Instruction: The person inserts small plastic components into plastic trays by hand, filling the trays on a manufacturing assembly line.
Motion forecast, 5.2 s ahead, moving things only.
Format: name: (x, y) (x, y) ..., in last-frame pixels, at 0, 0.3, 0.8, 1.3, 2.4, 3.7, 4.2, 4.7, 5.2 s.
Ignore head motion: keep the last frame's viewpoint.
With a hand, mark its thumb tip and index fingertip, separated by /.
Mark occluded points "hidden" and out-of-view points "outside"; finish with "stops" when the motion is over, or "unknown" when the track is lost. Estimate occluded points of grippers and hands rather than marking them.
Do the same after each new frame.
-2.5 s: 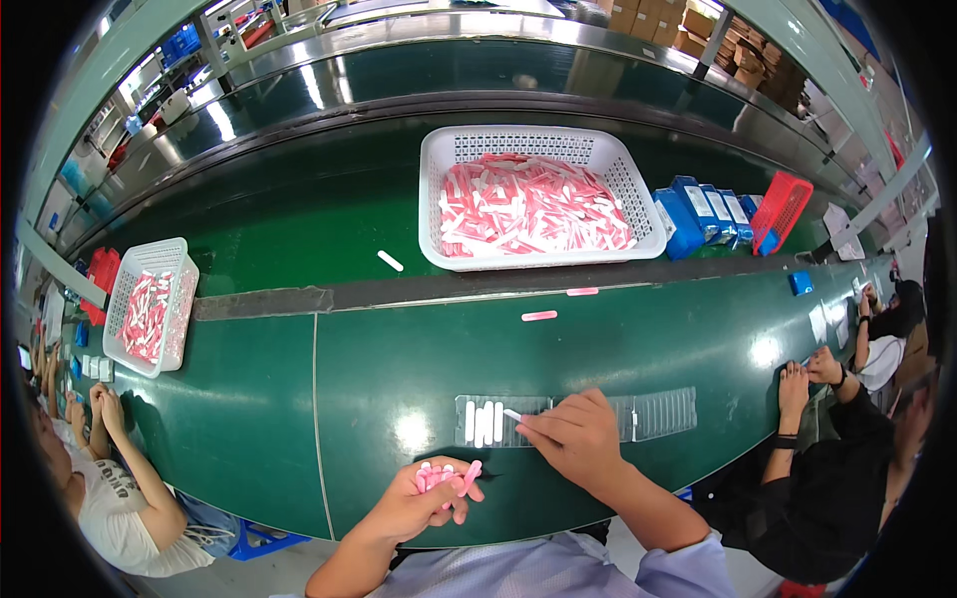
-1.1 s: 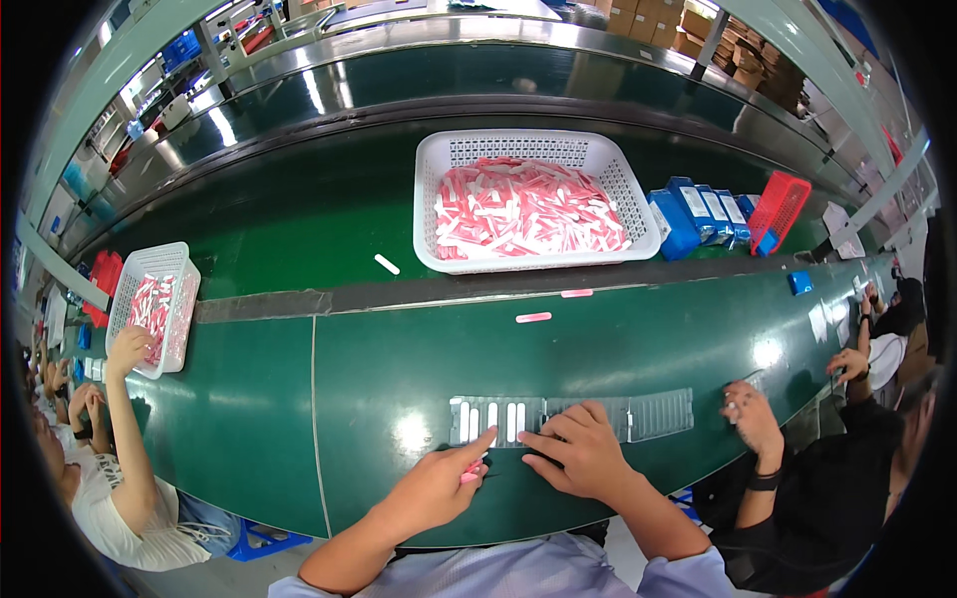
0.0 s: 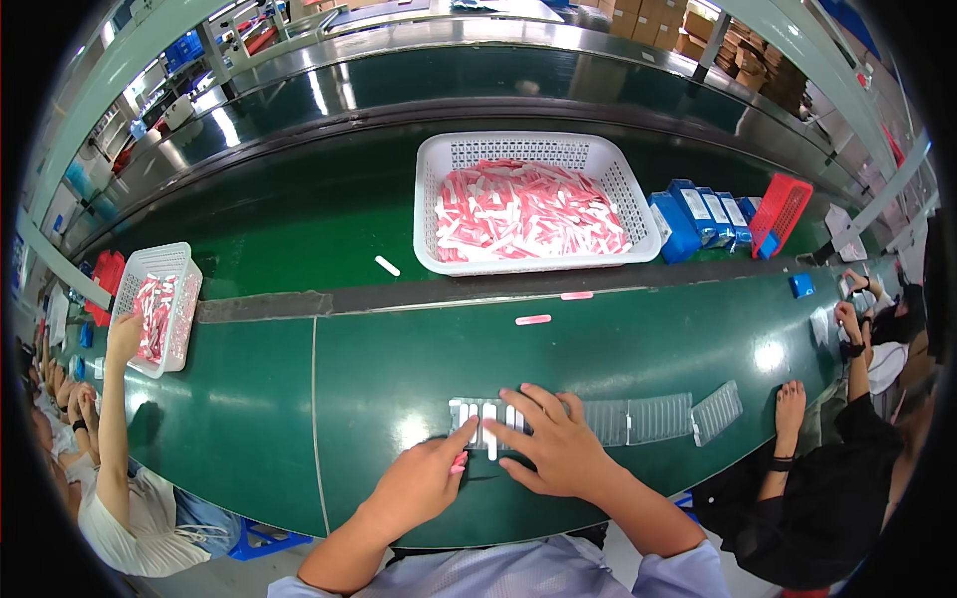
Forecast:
bunch of pink and white plastic pieces: (459, 462) (466, 470) (473, 481) (466, 468) (454, 482) (416, 469) (408, 456) (421, 418) (603, 359)
clear slotted plastic tray: (495, 423) (495, 423) (495, 423) (495, 423) (495, 423) (495, 423) (495, 425) (489, 405) (658, 360)
clear slotted plastic tray: (586, 423) (586, 423) (586, 423) (586, 423) (586, 423) (586, 423) (586, 423) (581, 422) (534, 447)
clear slotted plastic tray: (659, 417) (659, 417) (659, 417) (659, 417) (659, 417) (659, 417) (659, 417) (663, 414) (628, 430)
pink and white plastic piece: (492, 441) (497, 440) (502, 442) (498, 447) (500, 423) (500, 423) (500, 423) hidden hidden
pink and white plastic piece: hidden hidden hidden hidden (478, 478) (529, 417) (526, 425) hidden hidden
left hand: (459, 465)/(476, 420) (470, 470)/(486, 429) (471, 484)/(486, 439) (466, 468)/(481, 430) (469, 471)/(492, 470) (435, 479)/(442, 461) (449, 468)/(439, 450) (460, 444)/(448, 387) (612, 389)/(612, 335)
right hand: (509, 463)/(493, 425) (515, 453)/(501, 416) (523, 454)/(503, 422) (528, 460)/(506, 428) (491, 469)/(488, 453) (537, 417)/(523, 393) (536, 455)/(523, 401) (590, 440)/(610, 382) (575, 477)/(586, 430)

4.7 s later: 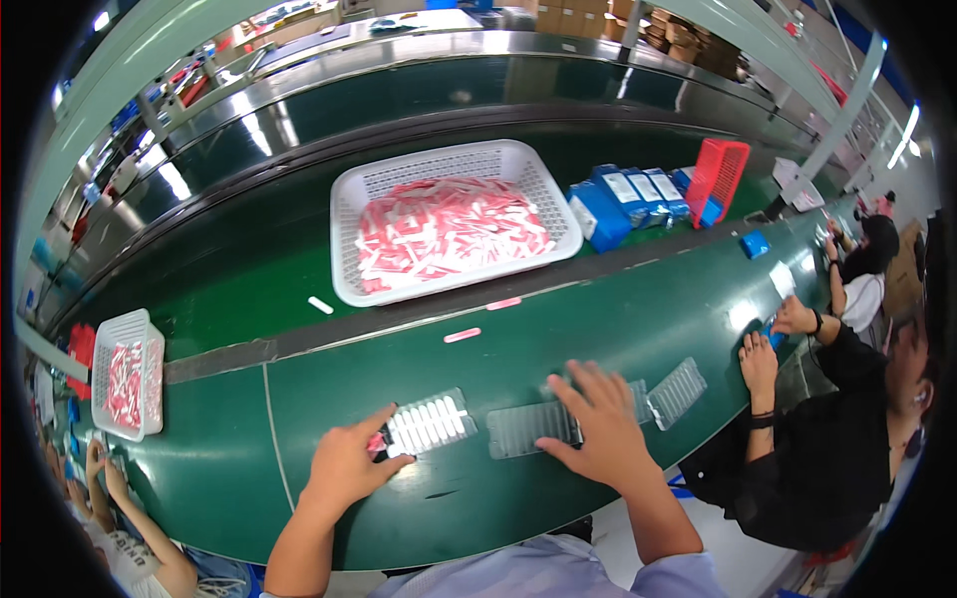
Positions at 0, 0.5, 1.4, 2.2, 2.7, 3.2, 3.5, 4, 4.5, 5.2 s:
bunch of pink and white plastic pieces: (377, 444) (549, 362) (434, 499) (421, 497) (420, 495) (429, 498) (426, 492) (421, 500) (428, 500) (431, 497)
clear slotted plastic tray: (429, 425) (597, 357) (727, 346) (727, 346) (727, 346) (727, 346) (727, 346) hidden hidden hidden
clear slotted plastic tray: (531, 429) (494, 459) stops
clear slotted plastic tray: (615, 410) (581, 430) stops
pink and white plastic piece: hidden hidden (457, 488) (473, 463) (481, 464) (474, 464) stops
pink and white plastic piece: hidden hidden hidden hidden hidden hidden (476, 477) (505, 453) (486, 457) (475, 461)
left hand: (417, 464)/(398, 410) (563, 390)/(555, 337) (461, 507)/(477, 499) (435, 499)/(449, 480) (431, 500)/(445, 482) (446, 500)/(459, 477) (447, 496)/(463, 480) (441, 504)/(454, 487) (447, 503)/(460, 493) (455, 504)/(467, 486)
right hand: (545, 445)/(554, 385) (539, 483)/(541, 435) (465, 496)/(459, 479) (470, 452)/(481, 449) (482, 453)/(486, 447) (469, 484)/(459, 466) (502, 468)/(488, 463) (515, 438)/(515, 432) (496, 454)/(489, 442) (502, 465)/(502, 454)

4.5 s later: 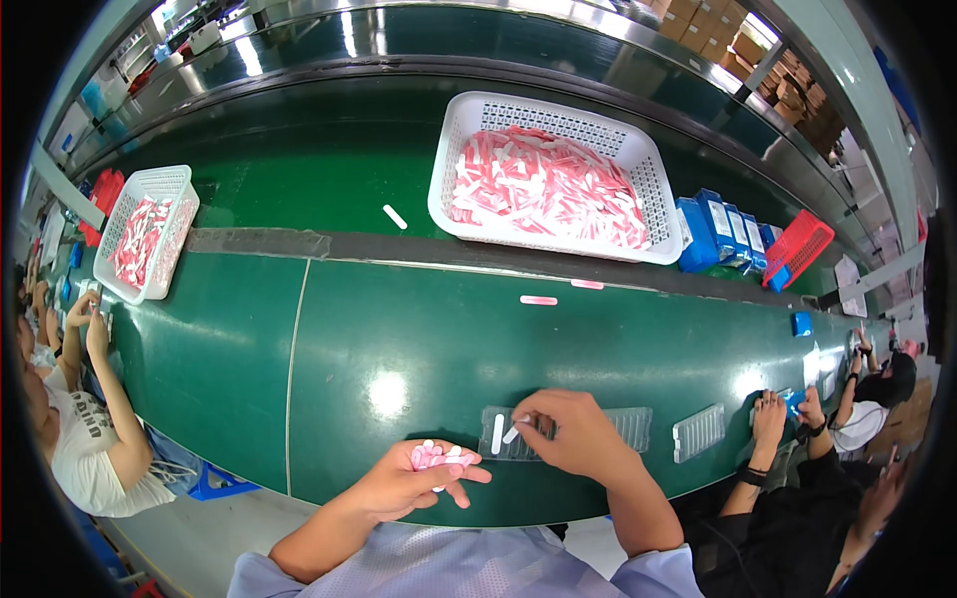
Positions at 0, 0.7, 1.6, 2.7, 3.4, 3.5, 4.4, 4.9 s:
bunch of pink and white plastic pieces: (440, 459) (443, 456) (446, 460) (463, 478) (459, 476) (458, 472) (458, 468) (449, 465)
pink and white plastic piece: hidden hidden hidden (509, 478) (517, 463) (513, 467) (495, 482) (516, 459)
left hand: (460, 468)/(474, 460) (467, 471)/(483, 454) (468, 481)/(486, 448) (491, 487)/(509, 487) (484, 486)/(498, 483) (484, 483)/(498, 481) (488, 475)/(503, 477) (480, 464)/(491, 463)
right hand: (525, 430)/(522, 417) (531, 445)/(537, 434) (535, 457)/(535, 437) (510, 490)/(506, 478) (539, 451)/(540, 448) (537, 454)/(537, 452) (514, 486)/(516, 470) (541, 463)/(541, 448)

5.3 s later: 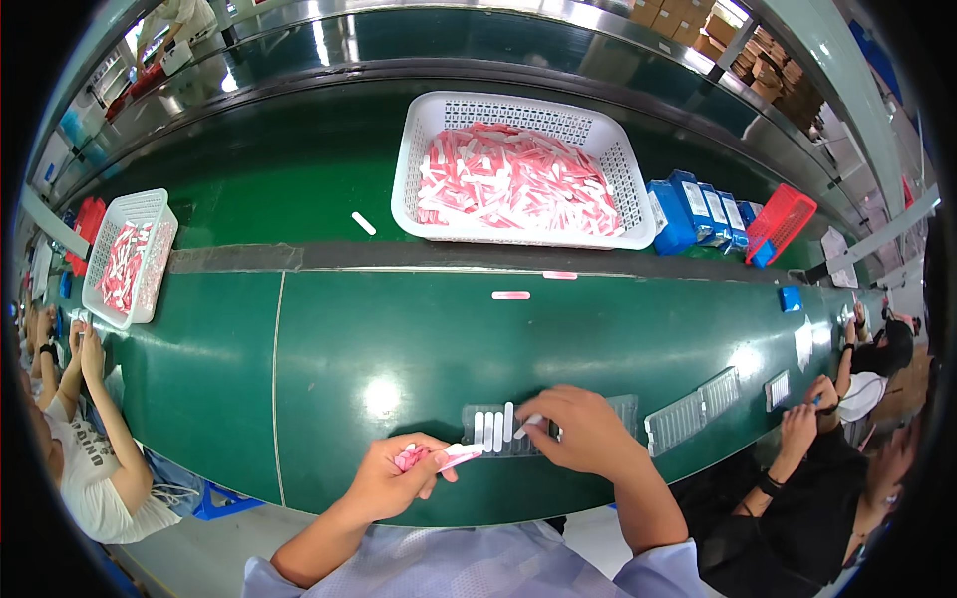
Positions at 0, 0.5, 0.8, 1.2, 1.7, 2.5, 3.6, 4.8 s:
bunch of pink and white plastic pieces: (419, 457) (425, 469) (432, 476) (428, 467) (437, 468) (438, 462) (423, 466) (483, 488)
pink and white plastic piece: hidden (473, 461) (475, 474) (473, 473) (470, 481) (526, 431) stops
pink and white plastic piece: hidden hidden hidden hidden hidden hidden (483, 391) (523, 386)
left hand: (444, 456)/(455, 454) (451, 466)/(462, 462) (468, 474)/(479, 464) (461, 479)/(476, 473) (464, 478)/(467, 477) (454, 464)/(454, 467) (438, 475)/(439, 472) (488, 494)/(512, 454)
right hand: (532, 434)/(527, 419) (500, 467)/(495, 438) (497, 472)/(488, 459) (513, 479)/(489, 471) (493, 466)/(488, 457) (532, 426)/(528, 397) (538, 461)/(536, 443) (525, 393)/(534, 371)

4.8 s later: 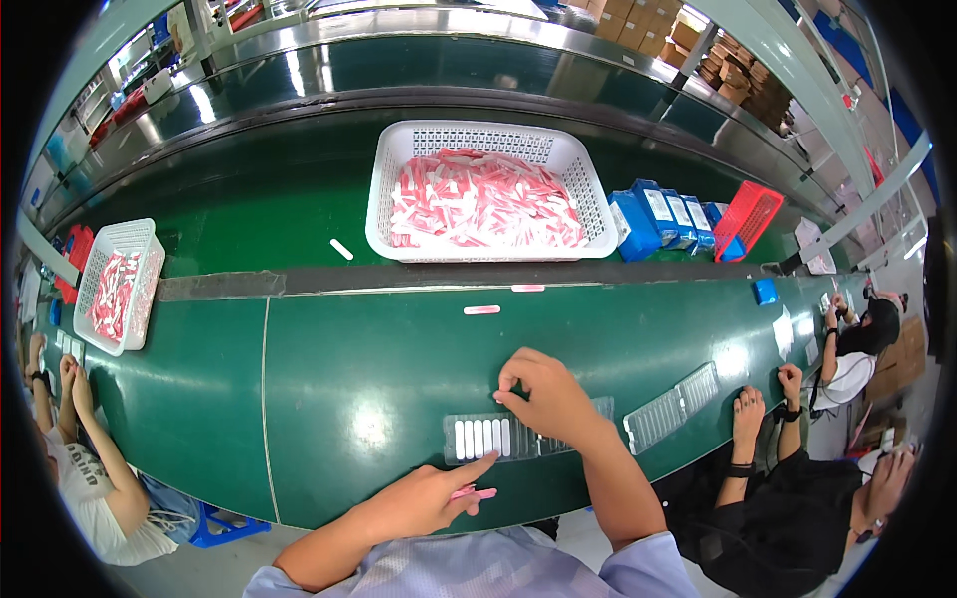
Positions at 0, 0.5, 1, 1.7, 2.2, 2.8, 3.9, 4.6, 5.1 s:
bunch of pink and white plastic pieces: (468, 495) (439, 475) (423, 472) (439, 483) (402, 468) (395, 461) (415, 476) stops
clear slotted plastic tray: (492, 438) (492, 438) (492, 438) (492, 438) (492, 438) (562, 347) (632, 346) (632, 346) hidden
clear slotted plastic tray: (577, 426) (577, 426) (577, 426) (577, 426) (577, 426) (577, 426) (502, 444) stops
pink and white plastic piece: (499, 395) (505, 382) (518, 433) (514, 438) (514, 438) hidden hidden hidden hidden
pink and white plastic piece: hidden hidden hidden (522, 456) (524, 437) hidden hidden hidden hidden
pink and white plastic piece: hidden hidden hidden hidden hidden hidden (452, 467) (475, 448) (475, 448)
left hand: (473, 500)/(494, 461) (466, 481)/(479, 471) (455, 471)/(466, 465) (472, 488)/(488, 481) (428, 465)/(437, 456) (419, 454)/(429, 448) (446, 477)/(459, 466) stops
right hand: (502, 402)/(509, 380) (503, 398)/(514, 368) (522, 462)/(524, 446) (531, 463)/(539, 454) (530, 471)/(533, 446) (591, 373)/(594, 319) (466, 466)/(467, 445) (492, 478)/(493, 453) (509, 445)/(510, 441)

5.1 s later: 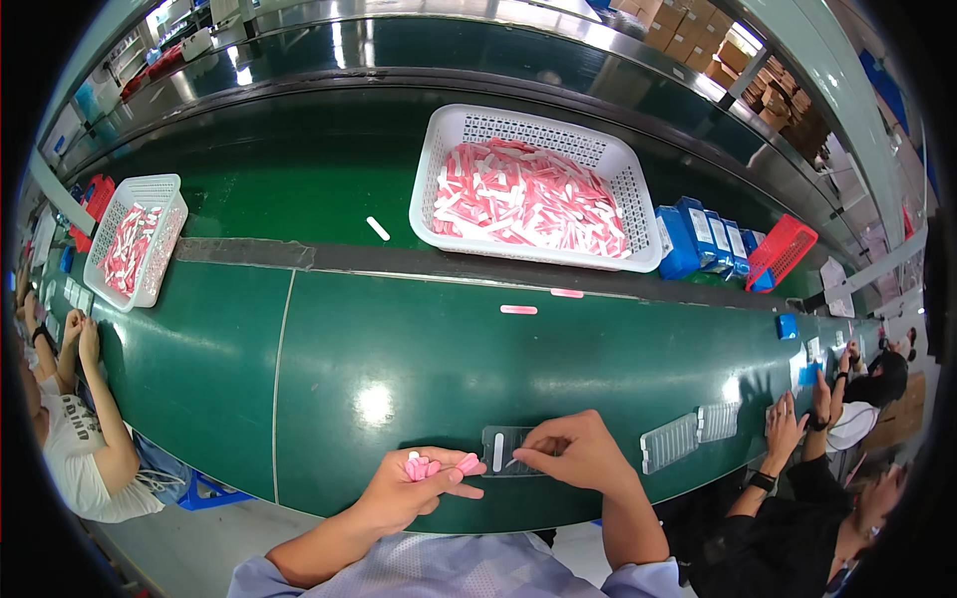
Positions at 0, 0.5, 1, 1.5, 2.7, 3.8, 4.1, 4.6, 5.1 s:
bunch of pink and white plastic pieces: (431, 468) (438, 469) (429, 468) (441, 475) (450, 473) (454, 490) (455, 487) (458, 493) (458, 497)
left hand: (459, 471)/(474, 458) (466, 474)/(480, 460) (458, 472)/(471, 461) (475, 481)/(490, 467) (483, 485)/(496, 469) (478, 511)/(508, 484) (481, 505)/(500, 484) (481, 528)/(495, 509) (473, 507)/(498, 503)
right hand: (529, 450)/(531, 446) (507, 457)/(509, 435) (519, 483)/(524, 468) (534, 457)/(534, 452) (538, 461)/(538, 456) (485, 493)/(480, 474) (480, 509)/(471, 492) (491, 510)/(479, 505) (503, 508)/(503, 503)

